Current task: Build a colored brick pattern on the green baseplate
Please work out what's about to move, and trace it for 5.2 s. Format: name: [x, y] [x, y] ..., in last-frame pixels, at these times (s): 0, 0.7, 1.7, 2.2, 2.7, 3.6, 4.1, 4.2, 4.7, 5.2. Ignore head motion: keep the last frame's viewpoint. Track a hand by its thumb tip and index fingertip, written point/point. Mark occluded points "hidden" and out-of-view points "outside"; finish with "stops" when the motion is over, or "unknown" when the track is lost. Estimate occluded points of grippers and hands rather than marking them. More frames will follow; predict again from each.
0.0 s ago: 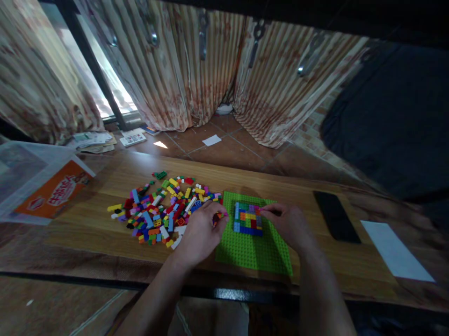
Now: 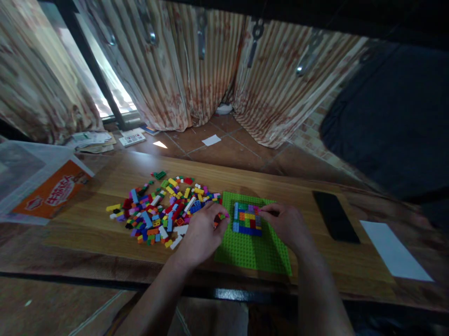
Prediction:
small magenta brick: [221, 216] hidden hidden [238, 211] [263, 207] [260, 214] [258, 212] stops
left hand: [225, 218]/[228, 219] [233, 224]/[234, 224] [232, 223]/[234, 223] [242, 214]/[241, 217] [243, 215]/[238, 221] [242, 217]/[239, 223] stops
right hand: [259, 211]/[258, 213] [256, 209]/[254, 211] [254, 207]/[256, 209] [243, 216]/[240, 211] [262, 210]/[260, 208] [263, 218]/[260, 218] [260, 213]/[259, 213] [260, 212]/[259, 213] [256, 211]/[255, 210] [257, 208]/[257, 208]

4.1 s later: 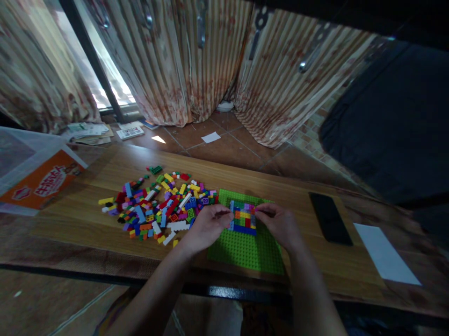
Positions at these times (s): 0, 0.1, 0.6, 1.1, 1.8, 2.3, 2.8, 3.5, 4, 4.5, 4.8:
long white brick: [185, 200] [185, 200] [185, 200] [185, 200] [185, 200] [185, 200] [185, 200] [194, 197] [203, 194] [236, 208] [265, 209]
left hand: [236, 215]/[234, 222] [236, 215]/[234, 222] [236, 217]/[235, 223] [235, 216]/[235, 223] [231, 216]/[232, 219] [167, 189]/[168, 189] [178, 204]/[181, 199] [183, 202]/[184, 200] [204, 196]/[209, 198] [237, 207]/[238, 214] [230, 209]/[231, 203]
right hand: [255, 212]/[254, 212] [255, 211]/[254, 212] [251, 210]/[250, 208] [252, 207]/[252, 207] [252, 206]/[253, 205] [260, 196]/[259, 199] [193, 235]/[189, 235] [187, 238]/[184, 244] [224, 206]/[220, 203] [239, 205]/[236, 206] [264, 205]/[263, 209]

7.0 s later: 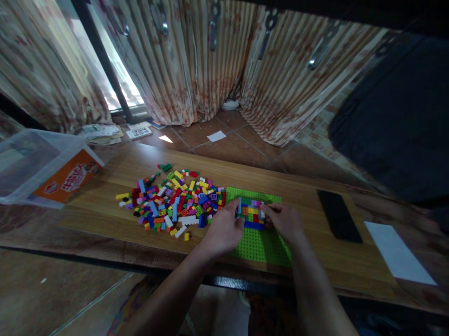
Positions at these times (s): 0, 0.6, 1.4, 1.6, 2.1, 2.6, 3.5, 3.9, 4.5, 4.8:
dark blue brick: [203, 220] [203, 220] [201, 217] [219, 204] [229, 206] [257, 208] [247, 209] stops
left hand: [243, 219]/[243, 201] [211, 188]/[210, 181] [191, 187]/[191, 183] [208, 196]/[209, 192] [236, 209]/[231, 202] [239, 212]/[239, 207] [241, 219]/[245, 206] [242, 220]/[248, 208] [213, 195]/[218, 188] [202, 203]/[204, 192]
right hand: [260, 205]/[262, 211] [268, 193]/[262, 200] [201, 222]/[197, 210] [218, 211]/[215, 199] [227, 218]/[227, 202] [257, 214]/[255, 204] [252, 208]/[247, 207] [251, 208]/[246, 210] [254, 205]/[251, 206] [257, 203]/[254, 202]

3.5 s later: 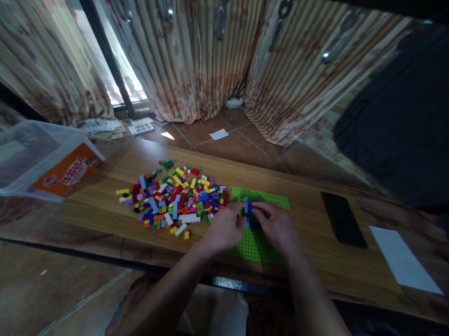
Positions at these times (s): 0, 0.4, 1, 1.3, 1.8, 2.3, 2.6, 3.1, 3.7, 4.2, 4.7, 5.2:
lime green brick: [201, 207] [201, 207] [201, 207] [201, 207] [201, 207] [201, 207] [201, 207] [201, 207] [227, 194] [258, 208] stops
left hand: [243, 218]/[247, 206] [244, 219]/[250, 208] [215, 193]/[220, 186] [203, 201]/[206, 190] [201, 194]/[203, 191] [189, 196]/[195, 191] [185, 198]/[194, 192] [125, 179]/[131, 173] [154, 179]/[156, 175] [232, 209]/[239, 205] [243, 217]/[249, 209] [244, 223]/[252, 211]
right hand: [254, 208]/[249, 207] [253, 207]/[248, 210] [256, 205]/[253, 206] [260, 203]/[257, 202] [271, 198]/[268, 197] [230, 206]/[224, 202] [218, 199]/[210, 193] [204, 210]/[199, 203] [230, 196]/[226, 186] [261, 209]/[258, 205] [261, 206]/[256, 206] [259, 207]/[254, 209]

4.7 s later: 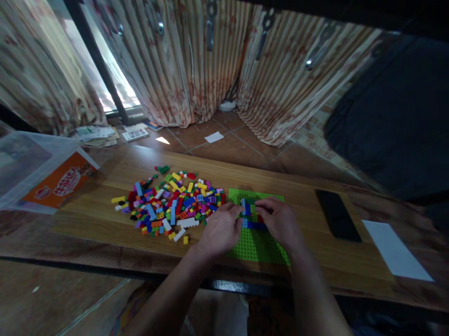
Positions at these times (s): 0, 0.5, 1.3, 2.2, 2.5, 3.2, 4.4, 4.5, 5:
lime green brick: [213, 230] [213, 230] [213, 230] [213, 230] [212, 228] [266, 201] [259, 209] stops
left hand: [241, 219]/[246, 211] [242, 225]/[250, 212] [238, 218]/[245, 207] [179, 192]/[189, 188] [184, 192]/[191, 188] [191, 192]/[198, 189] [194, 193]/[200, 191] stops
right hand: [258, 207]/[253, 207] [256, 208]/[251, 210] [255, 209]/[250, 211] [212, 238]/[210, 229] [212, 234]/[206, 228] [267, 203]/[265, 198] [260, 212]/[261, 208] [260, 212]/[260, 208] [257, 211]/[256, 210]

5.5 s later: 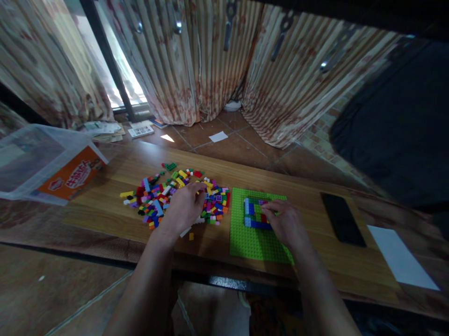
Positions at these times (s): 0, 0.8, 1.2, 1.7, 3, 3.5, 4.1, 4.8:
small orange brick: [219, 217] [219, 217] [219, 217] [225, 211] [270, 204] stops
left hand: [203, 192]/[208, 189] [210, 200]/[215, 193] [198, 194]/[207, 192] [192, 192]/[199, 191] [121, 180]/[121, 173] [149, 187]/[150, 183] [161, 184]/[160, 180] [166, 185]/[165, 180]
right hand: [263, 208]/[259, 212] [291, 194]/[289, 192] [238, 212]/[234, 208] [226, 213]/[224, 214] [273, 207]/[269, 203] [273, 206]/[269, 201] [271, 207]/[266, 204] [268, 206]/[266, 204]

